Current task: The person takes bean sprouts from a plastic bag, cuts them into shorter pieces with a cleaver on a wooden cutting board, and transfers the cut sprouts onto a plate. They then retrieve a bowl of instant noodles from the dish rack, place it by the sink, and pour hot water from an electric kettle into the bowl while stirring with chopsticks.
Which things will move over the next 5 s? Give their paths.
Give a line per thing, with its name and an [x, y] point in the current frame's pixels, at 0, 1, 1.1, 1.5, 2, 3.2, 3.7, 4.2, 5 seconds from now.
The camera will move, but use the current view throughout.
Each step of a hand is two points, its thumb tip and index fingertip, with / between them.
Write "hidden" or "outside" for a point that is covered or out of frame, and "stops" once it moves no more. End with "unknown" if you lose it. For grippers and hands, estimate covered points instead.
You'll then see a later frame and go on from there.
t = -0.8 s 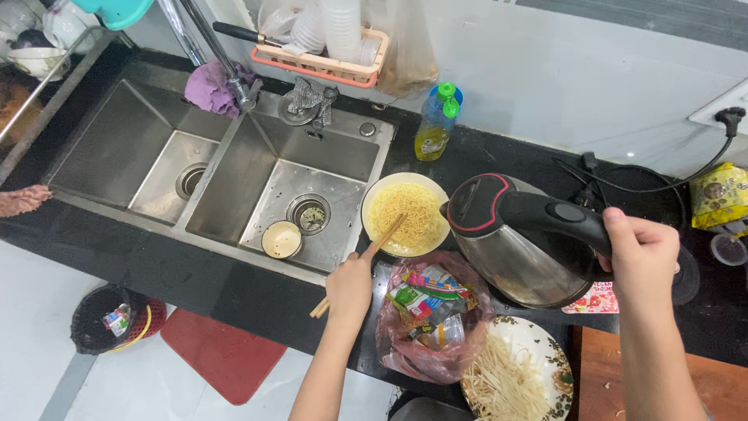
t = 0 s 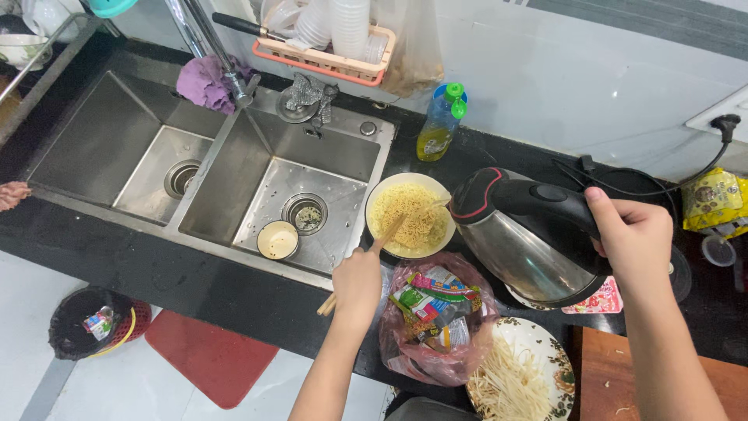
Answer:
steel electric kettle with black handle: [528, 237] [532, 232] [532, 231] [535, 233] [537, 235] [535, 227] [539, 228] [537, 228] [552, 225]
left hand: [367, 261]/[375, 245] [379, 248]/[379, 247] [379, 248]/[380, 247] [383, 248]/[382, 250] [384, 251]/[385, 250] [389, 250]/[389, 251] [388, 251]/[388, 252] [386, 250]/[384, 242] [375, 268]/[377, 251]
right hand: [593, 192]/[584, 213] [587, 181]/[587, 202] [586, 182]/[586, 205] [585, 183]/[589, 208] [584, 183]/[591, 211] [574, 173]/[589, 194] [574, 173]/[593, 201] [569, 174]/[588, 201] [707, 222]/[665, 248]

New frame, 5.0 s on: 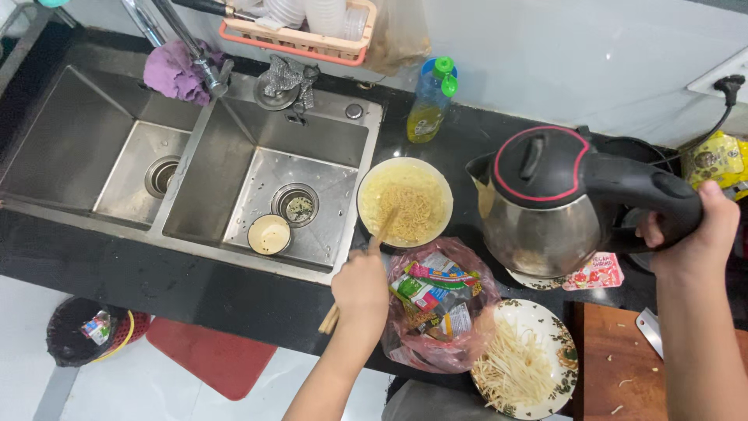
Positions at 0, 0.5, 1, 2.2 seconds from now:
steel electric kettle with black handle: [549, 202] [639, 200] [747, 242] [677, 223]
pair of wooden chopsticks: [366, 258] [348, 265] [323, 296] [433, 400]
left hand: [369, 259]/[370, 241] [352, 269]/[354, 252] [328, 313]/[335, 302] [458, 405]/[466, 401]
right hand: [711, 191]/[667, 220] outside/[746, 275] outside outside/[746, 254]

